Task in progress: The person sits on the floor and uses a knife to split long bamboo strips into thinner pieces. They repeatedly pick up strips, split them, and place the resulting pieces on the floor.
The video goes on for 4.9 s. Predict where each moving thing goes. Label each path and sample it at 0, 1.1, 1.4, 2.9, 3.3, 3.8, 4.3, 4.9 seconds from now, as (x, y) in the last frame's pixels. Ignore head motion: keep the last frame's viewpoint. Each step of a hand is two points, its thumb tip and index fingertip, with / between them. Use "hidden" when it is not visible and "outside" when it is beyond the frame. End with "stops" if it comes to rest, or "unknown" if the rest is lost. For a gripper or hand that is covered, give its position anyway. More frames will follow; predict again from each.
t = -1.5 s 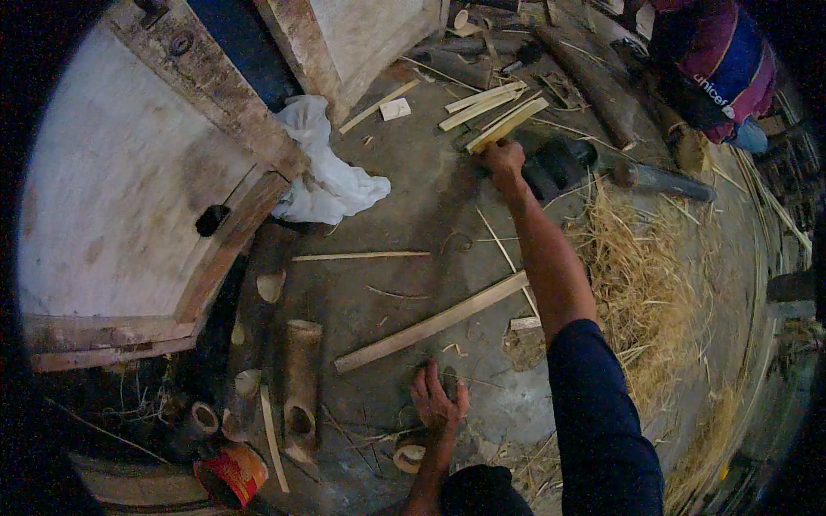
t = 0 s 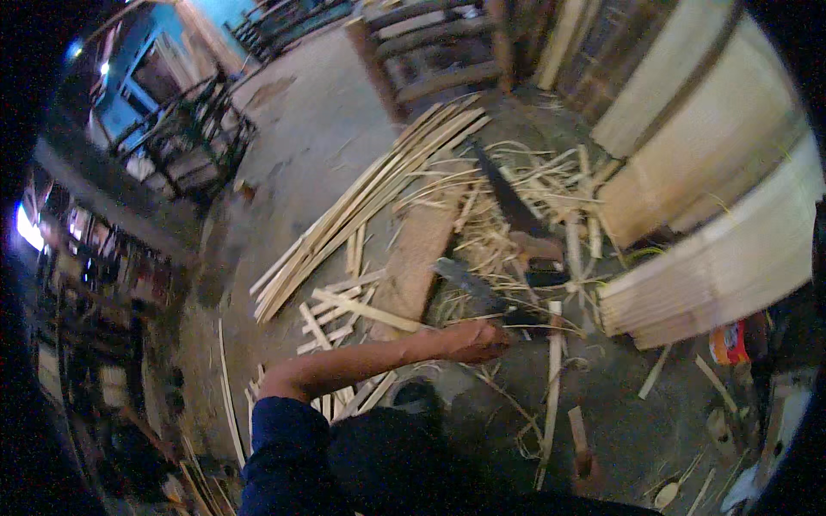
medium greenish bamboo strip: (368, 311) (368, 311) (368, 311) (368, 311) (368, 311) (368, 311) (361, 269) (390, 256)
bunch of short bamboo slats: (578, 432) (315, 310) (312, 310) (314, 316) (313, 320) (307, 323) (284, 368) (293, 339)
short yellowish bamboo slat: (497, 384) (375, 385) (341, 372) hidden hidden hidden hidden hidden
left hand: (500, 353)/(499, 349) (368, 388)/(365, 376) (344, 381)/(333, 370) (341, 328)/(336, 325) (337, 324)/(333, 320) (339, 323)/(337, 319) (308, 366)/(306, 367) (330, 339)/(297, 343)
right hand: (580, 456)/(584, 459) (378, 308)/(377, 299) (351, 308)/(342, 295) (360, 331)/(362, 326) (352, 330)/(354, 326) (353, 336)/(356, 329) (387, 279)/(380, 268) (353, 322)/(337, 296)

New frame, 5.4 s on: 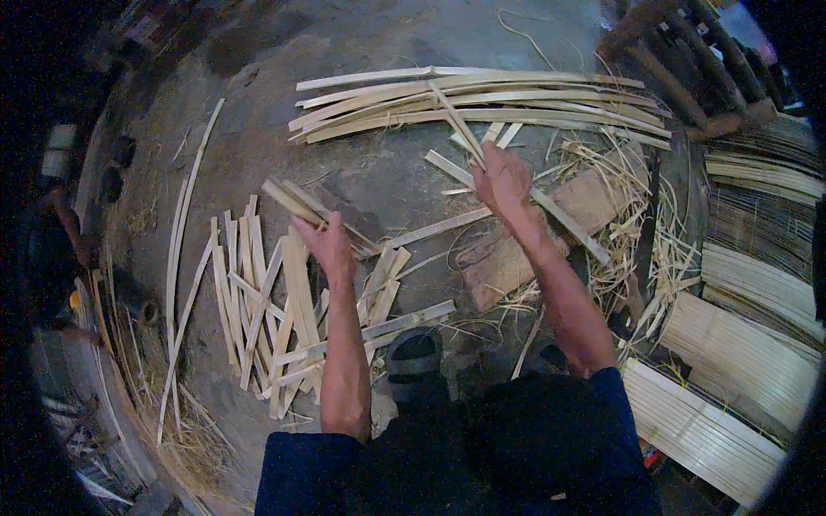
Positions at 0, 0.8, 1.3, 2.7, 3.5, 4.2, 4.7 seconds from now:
medium greenish bamboo strip: (555, 213) (555, 213) (555, 213) (555, 213) (539, 170) (459, 211) (459, 211)
bunch of short bamboo slats: (314, 213) (396, 203) (498, 235) (700, 202) stops
short bamboo slat: (508, 135) (508, 135) (508, 135) (508, 135) (508, 135) (482, 213) (588, 255)
pair of short bamboo slats: (461, 129) (444, 202) hidden hidden hidden hidden hidden
left hand: (336, 215)/(306, 207) (383, 208)/(412, 197) (514, 270)/(523, 253) (500, 445)/(501, 410) (461, 221)/(454, 203) (456, 230)/(457, 228) (526, 323)/(526, 298)
right hand: (475, 171)/(484, 158) (412, 232)/(430, 205) (514, 275)/(537, 239) (697, 223)/(702, 215) (587, 257)/(597, 235) (596, 276)/(603, 257) (558, 276)/(549, 271)

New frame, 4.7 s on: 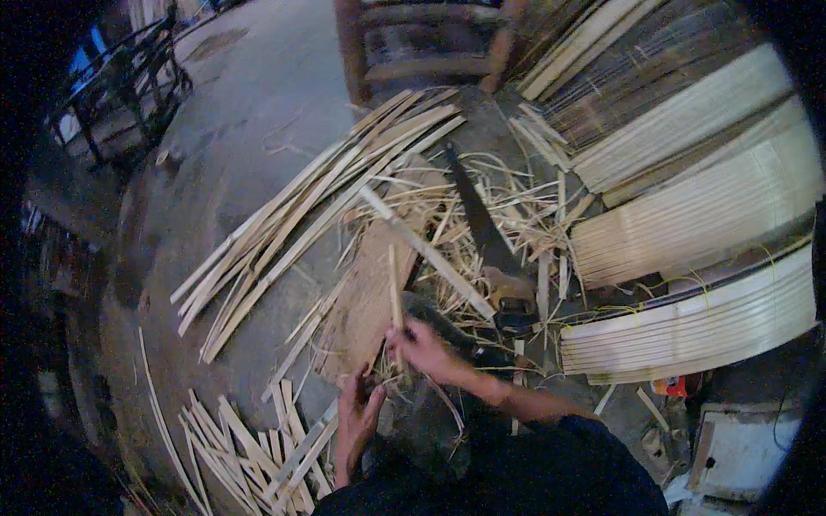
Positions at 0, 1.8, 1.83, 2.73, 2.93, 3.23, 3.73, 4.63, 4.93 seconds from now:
long bamboo strip: (316, 226) (316, 226) (316, 226) (319, 274) (357, 316) (405, 328) (376, 392) (389, 300) (390, 295)
medium greenish bamboo strip: (427, 252) (427, 252) (427, 252) (427, 252) (427, 252) (427, 252) (427, 252) (318, 283) (316, 320)
left hand: (380, 388)/(372, 368) (294, 382)/(275, 370) (290, 370)/(272, 357) (259, 373)/(256, 369) (298, 378)/(295, 374) (323, 396)/(314, 389) (311, 439)/(296, 435) (254, 394)/(250, 387) (259, 388)/(256, 389)
right hand: (390, 332)/(389, 330) (473, 349)/(475, 320) (475, 351)/(478, 321) (427, 333)/(417, 319) (365, 343)/(352, 335) (297, 353)/(287, 348) (294, 353)/(285, 350) (395, 282)/(396, 273) (388, 293)/(371, 286)

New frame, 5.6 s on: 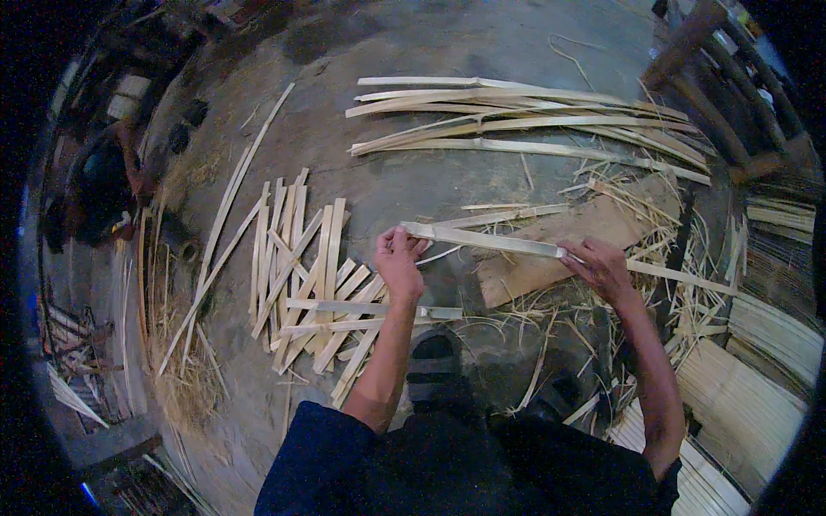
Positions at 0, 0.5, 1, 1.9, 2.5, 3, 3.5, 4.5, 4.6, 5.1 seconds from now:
hand saw: (676, 258) (676, 258) (676, 258) (676, 258) (661, 286) (723, 344) (639, 294) (622, 298) (629, 257) (633, 274)
long bamboo strip: (561, 253) (601, 258) (616, 259) (671, 259) (701, 181) (673, 185) (679, 186) (661, 197) (674, 198) (666, 213)
medium greenish bamboo strip: (484, 240) (505, 241) (494, 242) (502, 241) (502, 164) (480, 218) (498, 218) (490, 231) (496, 229) (497, 236)
left hand: (400, 232)/(400, 229) (396, 232)/(391, 231) (377, 237)/(372, 234) (584, 262)/(581, 246) (627, 189)/(596, 166) (597, 215)/(577, 206) (594, 198)/(579, 201) (578, 207)/(567, 206) (587, 208)/(576, 206) (591, 209)/(577, 211)
right hand: (570, 262)/(567, 245) (613, 269)/(608, 273) (598, 255)/(595, 256) (601, 262)/(605, 258) (621, 354)/(633, 342) (645, 435)/(650, 427) (630, 382)/(653, 349) (625, 388)/(637, 360) (618, 356)/(636, 328) (627, 348)/(642, 323)

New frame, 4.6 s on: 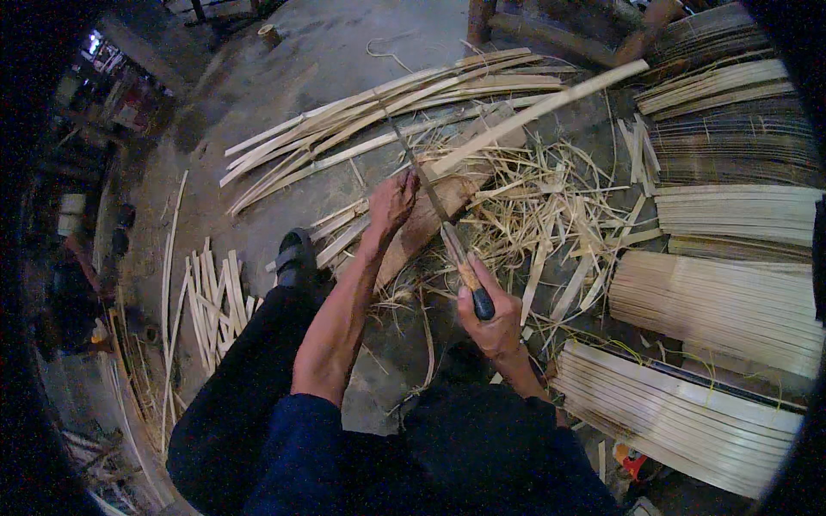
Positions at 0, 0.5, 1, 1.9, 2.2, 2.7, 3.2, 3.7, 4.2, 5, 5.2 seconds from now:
hand saw: (435, 206) (441, 221) (562, 296) (555, 236) stops
long bamboo strip: (503, 129) (500, 148) (514, 146) (542, 203) (514, 174) (343, 213) (351, 275) (338, 283) (336, 259) (338, 256) (358, 249)
medium greenish bamboo strip: (348, 235) (345, 240) (337, 226) (274, 173) (297, 171) (327, 169) (351, 220) stops
medium pale bamboo strip: hidden hidden hidden hidden hidden (339, 240) (420, 275) (343, 265) (316, 253) (291, 276) (319, 269)
left hand: (411, 181)/(406, 184) (410, 181)/(406, 188) (409, 188)/(399, 179) (346, 35)/(341, 37) (441, 208)/(431, 190) (260, 236)/(256, 240) (323, 294)/(319, 269) (244, 320)/(239, 319) (248, 303)/(243, 302) (250, 301)/(251, 299) (255, 300)/(256, 299)
right hand: (467, 306)/(480, 270) (470, 294)/(482, 264) (546, 336)/(568, 316) (514, 232)/(495, 239) (456, 253)/(428, 263) (395, 227)/(389, 212) (484, 281)/(475, 268) (410, 268)/(398, 241) (389, 255)/(376, 235) (352, 254)/(339, 241) (368, 227)/(362, 211)

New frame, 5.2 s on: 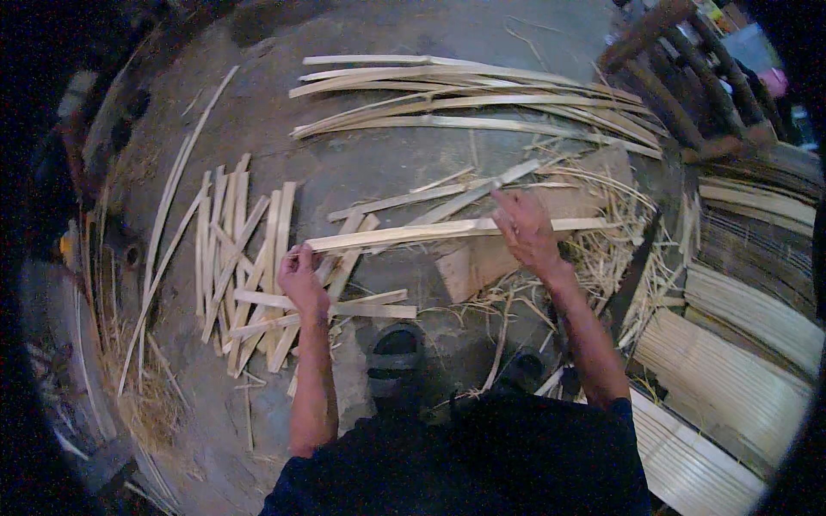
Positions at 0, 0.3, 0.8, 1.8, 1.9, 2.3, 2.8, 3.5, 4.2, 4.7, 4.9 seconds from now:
hand saw: (629, 284) (629, 284) (629, 284) (629, 284) (629, 284) (613, 287) (653, 307) (572, 254) (573, 243) (571, 257) (575, 295)
long bamboo strip: (458, 230) (467, 229) (474, 231) (497, 206) (501, 197) (544, 191) (541, 197) (544, 196) (536, 187) (528, 185) (528, 185)
medium pale bamboo strip: (400, 235) (418, 233) (422, 233) (417, 228) (405, 227) (477, 235) (458, 227) (458, 227) (459, 220) (447, 219) (446, 217)
left hand: (305, 247)/(305, 246) (304, 245)/(304, 246) (302, 246)/(298, 246) (500, 217)/(486, 213) (502, 213)/(487, 205) (548, 218)/(520, 201) (547, 206)/(535, 204) (543, 201)/(536, 196) (535, 195)/(527, 190) (526, 193)/(522, 181) (516, 196)/(513, 183)
right hand: (498, 217)/(495, 197) (527, 220)/(524, 214) (523, 230)/(529, 224) (582, 247)/(593, 228) (611, 297)/(619, 284) (563, 358)/(577, 344) (618, 384)/(614, 380) (574, 350)/(593, 320) (581, 342)/(593, 314) (581, 349)/(596, 321) (575, 380)/(590, 352)

